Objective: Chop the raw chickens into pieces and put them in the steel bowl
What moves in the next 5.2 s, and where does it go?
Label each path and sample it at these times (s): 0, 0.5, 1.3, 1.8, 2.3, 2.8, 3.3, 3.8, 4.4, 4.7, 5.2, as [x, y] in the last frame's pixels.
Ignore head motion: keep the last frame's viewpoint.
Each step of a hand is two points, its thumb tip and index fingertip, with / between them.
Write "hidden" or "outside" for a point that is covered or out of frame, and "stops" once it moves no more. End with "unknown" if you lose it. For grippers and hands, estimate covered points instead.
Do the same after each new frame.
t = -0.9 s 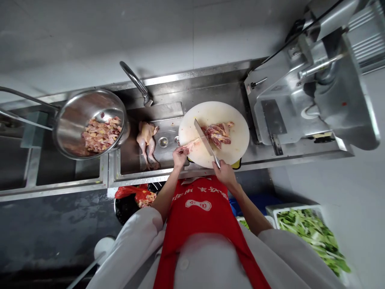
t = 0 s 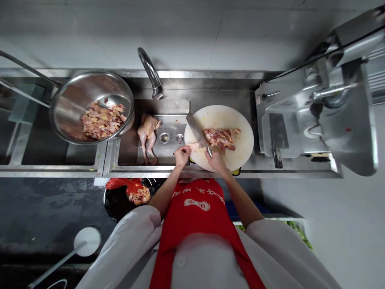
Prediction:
steel cleaver: [198, 132] [198, 122] [193, 137] [191, 139] [202, 129] [197, 138] [246, 145] [266, 159] [260, 161] [259, 163] [250, 165]
pale raw chicken strip: [192, 148] [195, 140] [194, 154] [193, 154] [194, 150] [191, 151] hidden hidden hidden hidden hidden
left hand: [192, 149]/[191, 149] [192, 143]/[191, 143] [192, 155]/[191, 155] [192, 155]/[191, 156] [190, 154]/[189, 154] [188, 152]/[187, 153] [216, 148]/[212, 134] [214, 145]/[213, 135] [213, 143]/[214, 138] [212, 141]/[212, 139] [211, 146]/[212, 142]
right hand: [206, 153]/[207, 156] [208, 150]/[210, 149] [199, 160]/[202, 163] [200, 158]/[204, 160] [208, 150]/[209, 148] [203, 157]/[204, 163] [241, 169]/[241, 179] [256, 181]/[252, 190] [250, 182]/[247, 191] [249, 184]/[244, 193] [241, 188]/[238, 197]

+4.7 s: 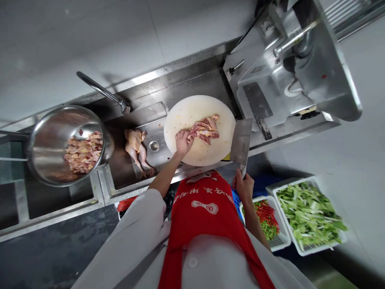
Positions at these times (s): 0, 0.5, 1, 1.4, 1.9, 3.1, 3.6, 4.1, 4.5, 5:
steel cleaver: [242, 144] [235, 150] [221, 153] [206, 155] [194, 148] [187, 148] [186, 151] [239, 173] [240, 155] [201, 145]
handful of chopped chicken: [189, 136] [187, 143] [186, 139] [183, 141] [186, 141] hidden [52, 160] hidden hidden hidden
left hand: [192, 139]/[192, 136] [193, 143]/[193, 140] [190, 141]/[192, 134] [184, 142]/[185, 137] [191, 140]/[190, 134] unknown
right hand: [237, 170]/[236, 179] [232, 175]/[232, 185] [227, 180]/[231, 188] [215, 177]/[219, 184] [193, 170]/[197, 177] [193, 172]/[200, 175] [193, 176]/[198, 179] [229, 199]/[229, 205] [241, 182]/[242, 186] [214, 164]/[217, 162]

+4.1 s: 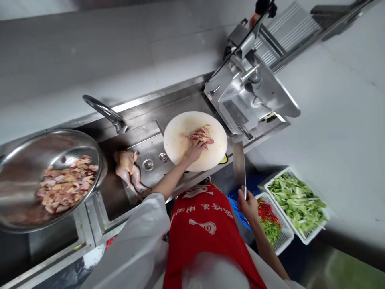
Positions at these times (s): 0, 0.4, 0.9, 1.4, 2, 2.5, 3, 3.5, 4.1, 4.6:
steel cleaver: [240, 165] [236, 152] [203, 149] [190, 117] [186, 149] [188, 139] [185, 148] [210, 142] [195, 144] [203, 151]
red raw chicken chunk with skin: [198, 144] [195, 148] [189, 154] [189, 154] [190, 155] [191, 154] [191, 154] [197, 150] [194, 155] [199, 154]
left hand: [201, 150]/[208, 147] [199, 149]/[198, 148] [177, 158]/[173, 155] [166, 204]/[165, 202] [192, 159]/[192, 156] [178, 172]/[178, 171] [180, 168]/[181, 167] [199, 153]/[194, 151] [194, 161]/[194, 160] [199, 156]/[200, 154]
right hand: [239, 190]/[239, 197] [244, 174]/[244, 178] [218, 162]/[218, 162] [213, 147]/[212, 146] [202, 160]/[204, 160] [206, 154]/[208, 154] [202, 159]/[205, 159] [223, 158]/[225, 160] [209, 156]/[212, 156] [217, 160]/[219, 162]

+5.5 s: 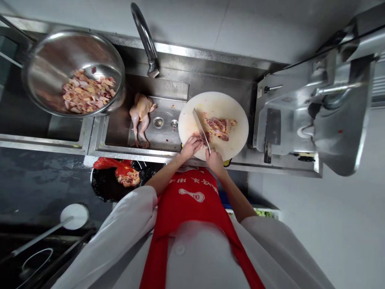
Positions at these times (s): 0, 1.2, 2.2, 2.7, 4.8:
steel cleaver: [201, 129] [211, 117] [258, 143] [202, 149] [208, 104]
dark raw chicken piece: hidden hidden [225, 133] [199, 99] [195, 131]
left hand: [201, 146]/[203, 145] [188, 139]/[189, 138] [227, 138]/[228, 137] [202, 104]/[198, 101] [188, 136]/[189, 134]
right hand: [206, 151]/[209, 153] [215, 144]/[217, 146] [250, 165]/[242, 168] [213, 170]/[214, 173] [208, 126]/[208, 129]

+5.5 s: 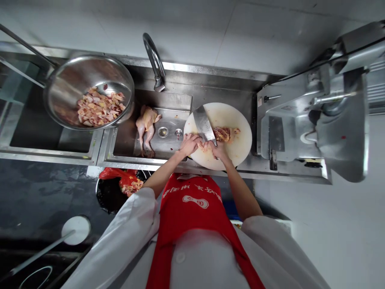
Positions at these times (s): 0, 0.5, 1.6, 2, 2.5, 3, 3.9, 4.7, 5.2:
steel cleaver: [204, 125] [211, 118] [197, 127] [198, 133] [227, 114] [203, 121] hidden [280, 162] [271, 163]
thin raw chicken strip: hidden [192, 143] [183, 142] [182, 144] [197, 141] [197, 142] [204, 146] hidden hidden
left hand: [198, 144]/[202, 140] [184, 148]/[181, 149] [177, 145]/[175, 145] [179, 143]/[177, 143] [195, 143]/[192, 143] [188, 147]/[188, 147] [197, 168]/[196, 166] [223, 134]/[223, 132] [229, 131]/[225, 128]
right hand: [210, 141]/[210, 143] [216, 140]/[218, 141] [204, 144]/[208, 146] [207, 150]/[209, 152] [226, 141]/[230, 142] [212, 144]/[215, 144] unknown

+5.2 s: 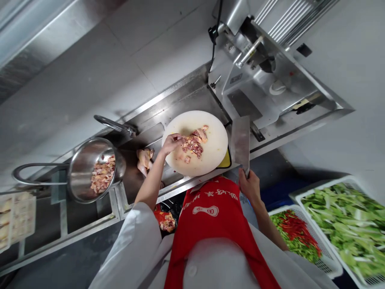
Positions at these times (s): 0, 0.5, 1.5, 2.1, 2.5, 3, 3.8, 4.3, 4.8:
steel cleaver: [241, 143] [188, 161] [182, 156] [182, 143] [177, 151] [172, 128] [174, 155] [164, 129] [177, 153]
raw chicken piece with yellow skin: [180, 139] [158, 136] [159, 170] [170, 171] [158, 174] [180, 162] [177, 168] [177, 165] [178, 168]
left hand: [185, 141]/[182, 140] [157, 135]/[156, 134] [156, 169]/[155, 170] [169, 170]/[167, 174] [159, 171]/[158, 172] [177, 165]/[176, 166] [176, 168]/[176, 170] [170, 173]/[169, 174] [178, 170]/[181, 169]
right hand: [238, 169]/[240, 176] [201, 174]/[204, 177] [196, 165]/[201, 165] [195, 162]/[202, 161] [190, 164]/[194, 163] [188, 156]/[195, 152] [184, 169]/[191, 169] [177, 164]/[185, 160] [189, 167]/[194, 167]

